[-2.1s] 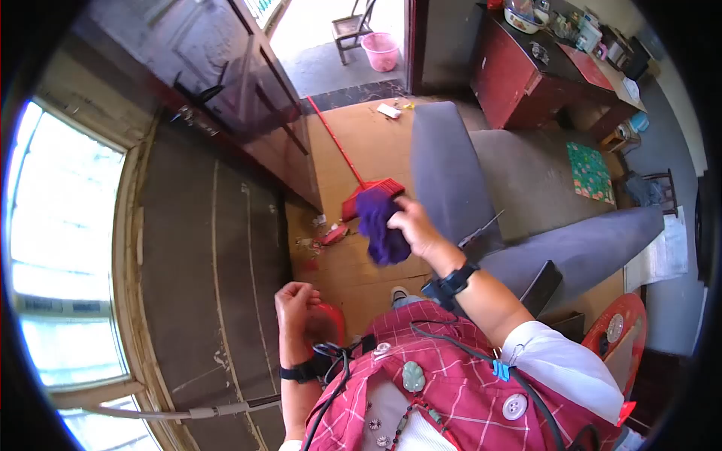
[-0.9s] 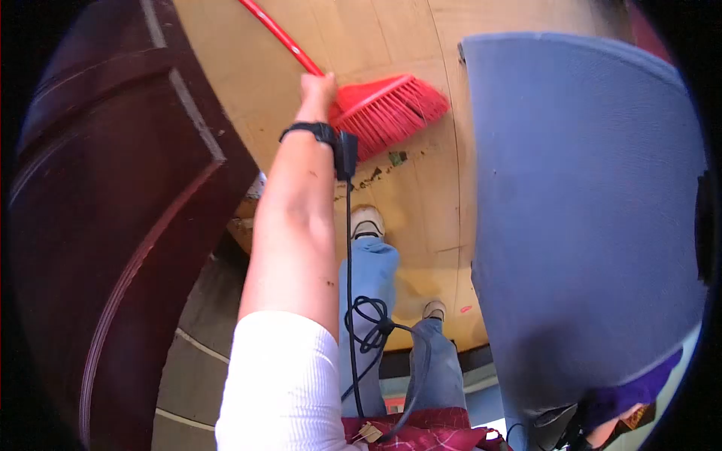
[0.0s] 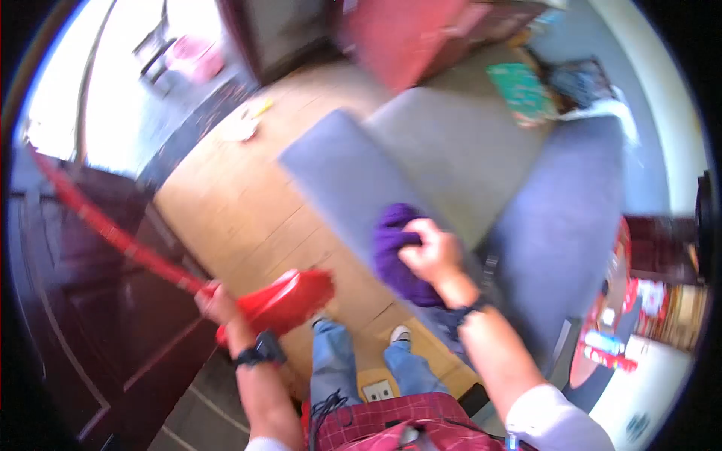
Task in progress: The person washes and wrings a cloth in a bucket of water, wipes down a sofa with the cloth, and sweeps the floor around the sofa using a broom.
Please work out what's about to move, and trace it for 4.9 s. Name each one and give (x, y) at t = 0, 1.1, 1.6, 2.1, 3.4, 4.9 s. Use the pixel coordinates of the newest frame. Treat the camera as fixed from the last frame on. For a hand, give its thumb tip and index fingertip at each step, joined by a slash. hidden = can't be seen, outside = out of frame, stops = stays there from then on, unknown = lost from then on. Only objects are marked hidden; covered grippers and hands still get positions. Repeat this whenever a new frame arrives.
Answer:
purple cloth: (397, 253) (441, 258) stops
red broom: (186, 282) hidden hidden hidden (675, 171) (688, 207)
right hand: (407, 245)/(410, 229) (579, 392)/(581, 379) (611, 370)/(611, 361) (624, 328)/(623, 319) (647, 261)/(644, 262) (646, 229)/(643, 230)

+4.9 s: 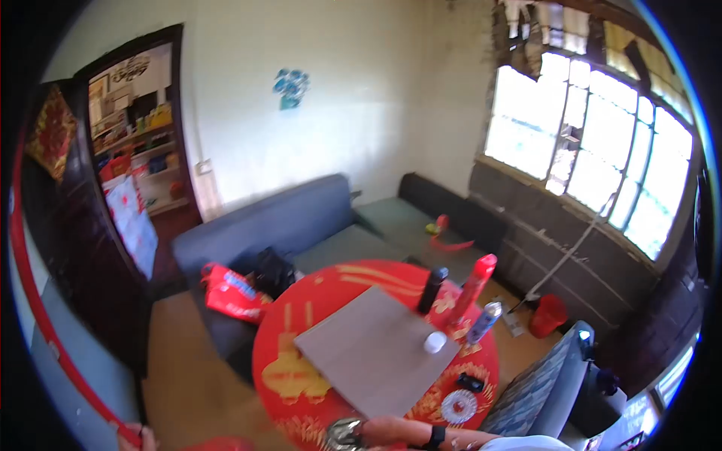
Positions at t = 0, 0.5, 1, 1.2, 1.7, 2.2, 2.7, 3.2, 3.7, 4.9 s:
red broom: (70, 366) (60, 348) (80, 303) (82, 288) (113, 218) (118, 212) (142, 205) (169, 193) (202, 197) (188, 205)
left hand: (144, 425)/(129, 417) (102, 391)/(98, 389) (105, 342)/(104, 341) (107, 311)/(110, 311) (121, 260)/(120, 259) (109, 214)/(110, 209) (124, 177)/(126, 174) (157, 172)/(158, 175) (179, 189)/(181, 187) (177, 187)/(179, 186)
right hand: (361, 445)/(361, 441) (209, 442)/(205, 435) (99, 335)/(98, 310) (90, 293)/(93, 267) (100, 216)/(102, 211) (118, 217)/(120, 219) (151, 228)/(153, 229) (177, 212)/(178, 210) (212, 209)/(212, 208) (191, 223)/(193, 223)

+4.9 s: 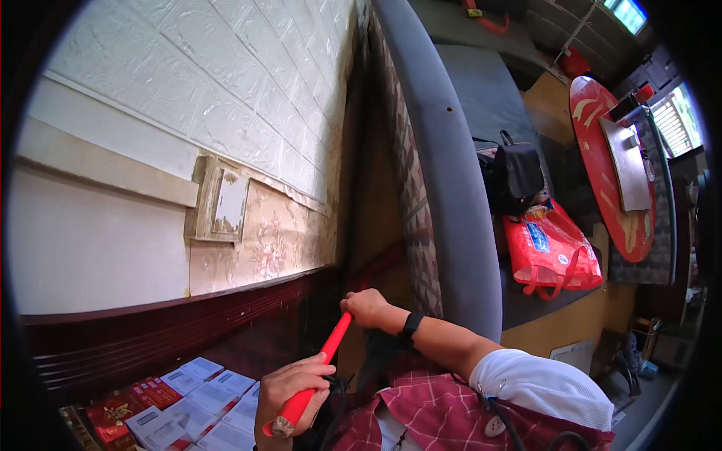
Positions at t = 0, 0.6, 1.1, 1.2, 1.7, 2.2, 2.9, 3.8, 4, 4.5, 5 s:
red broom: (342, 326) (354, 258) (361, 358) (359, 363) (368, 399) outside (468, 441) outside outside outside outside
left hand: (329, 393)/(326, 385) (349, 320)/(348, 320) (362, 420)/(357, 419) (360, 431)/(356, 429) outside outside outside outside outside outside outside
right hand: (351, 317)/(348, 311) (352, 244)/(355, 238) (361, 346)/(361, 339) (360, 348)/(360, 340) (359, 376)/(359, 369) (377, 423)/(376, 417) (448, 420)/(449, 414) (451, 440)/(446, 437) outside/(479, 450) (399, 440)/(392, 438) (481, 450)/(477, 450)

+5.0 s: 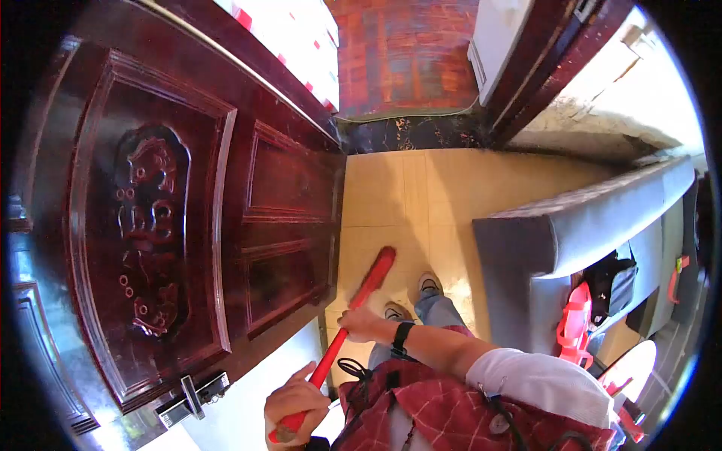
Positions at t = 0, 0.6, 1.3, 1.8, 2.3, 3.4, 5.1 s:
red broom: (341, 336) (394, 311) (346, 428) (430, 405) outside (533, 300) (556, 174)
blue-grey sofa with one armrest: (587, 265) (587, 265) (587, 265) (587, 265) (587, 265) (613, 247) (624, 220)
left hand: (331, 409)/(328, 405) (386, 394)/(385, 394) outside outside outside (544, 241)/(536, 232) (571, 103)/(561, 103)
right hand: (349, 330)/(347, 325) (395, 285)/(400, 282) (354, 392)/(358, 389) (430, 369)/(435, 360) (465, 442)/(469, 433) (545, 406)/(527, 405) (565, 368)/(546, 366)

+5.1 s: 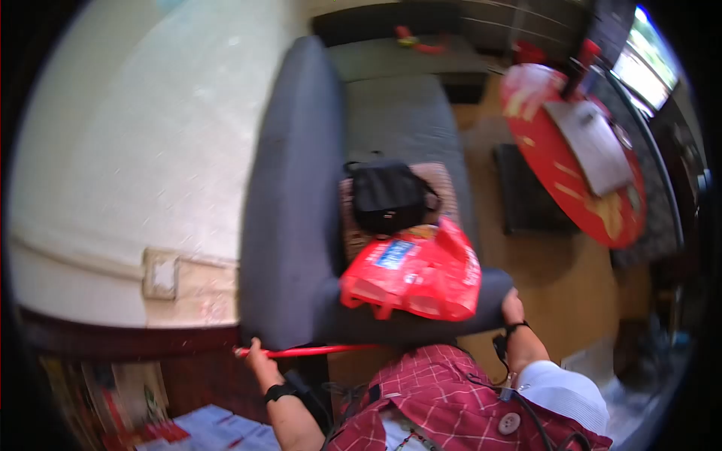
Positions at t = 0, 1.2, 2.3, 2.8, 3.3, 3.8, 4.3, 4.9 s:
red broom: (322, 351) (610, 333) (517, 173) (494, 179) (499, 168) (510, 213) (552, 273) (571, 299)
blue-grey sofa with one armrest: (361, 203) (402, 193) stops
left hand: (254, 334)/(257, 340) (679, 335)/(661, 343) (556, 213)/(558, 206) (517, 203)/(517, 198) (535, 196)/(535, 200) (542, 241)/(542, 237) (604, 275)/(603, 266) (605, 343)/(607, 341)
right hand: (514, 287)/(510, 301) (562, 335)/(563, 319) (494, 162)/(498, 161) (482, 182)/(485, 180) (482, 170)/(486, 168) (492, 223)/(492, 219) (520, 283)/(518, 281) (540, 300)/(541, 297)

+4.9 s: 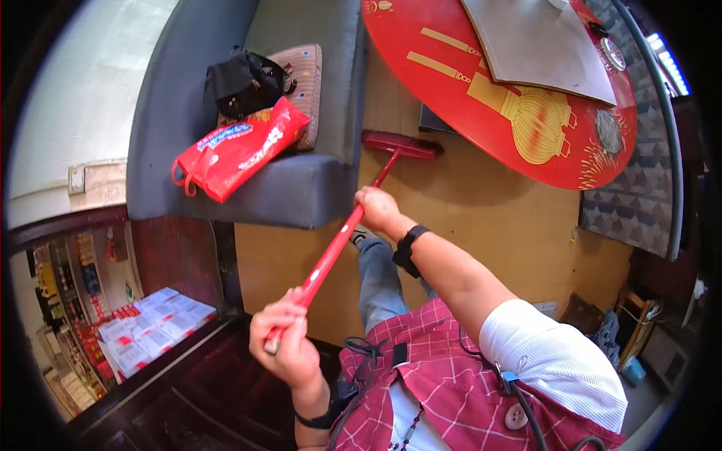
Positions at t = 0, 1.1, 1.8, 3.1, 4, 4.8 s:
red broom: (353, 220) (336, 382) (299, 366) (494, 417) (420, 423) (563, 409)
left hand: (298, 322)/(288, 321) outside (304, 427)/(302, 427) outside outside (593, 445)/(598, 440)
right hand: (358, 212)/(361, 207) (356, 344)/(354, 340) (309, 328)/(308, 328) (496, 375)/(492, 373) (412, 394)/(411, 391) (533, 375)/(531, 376)

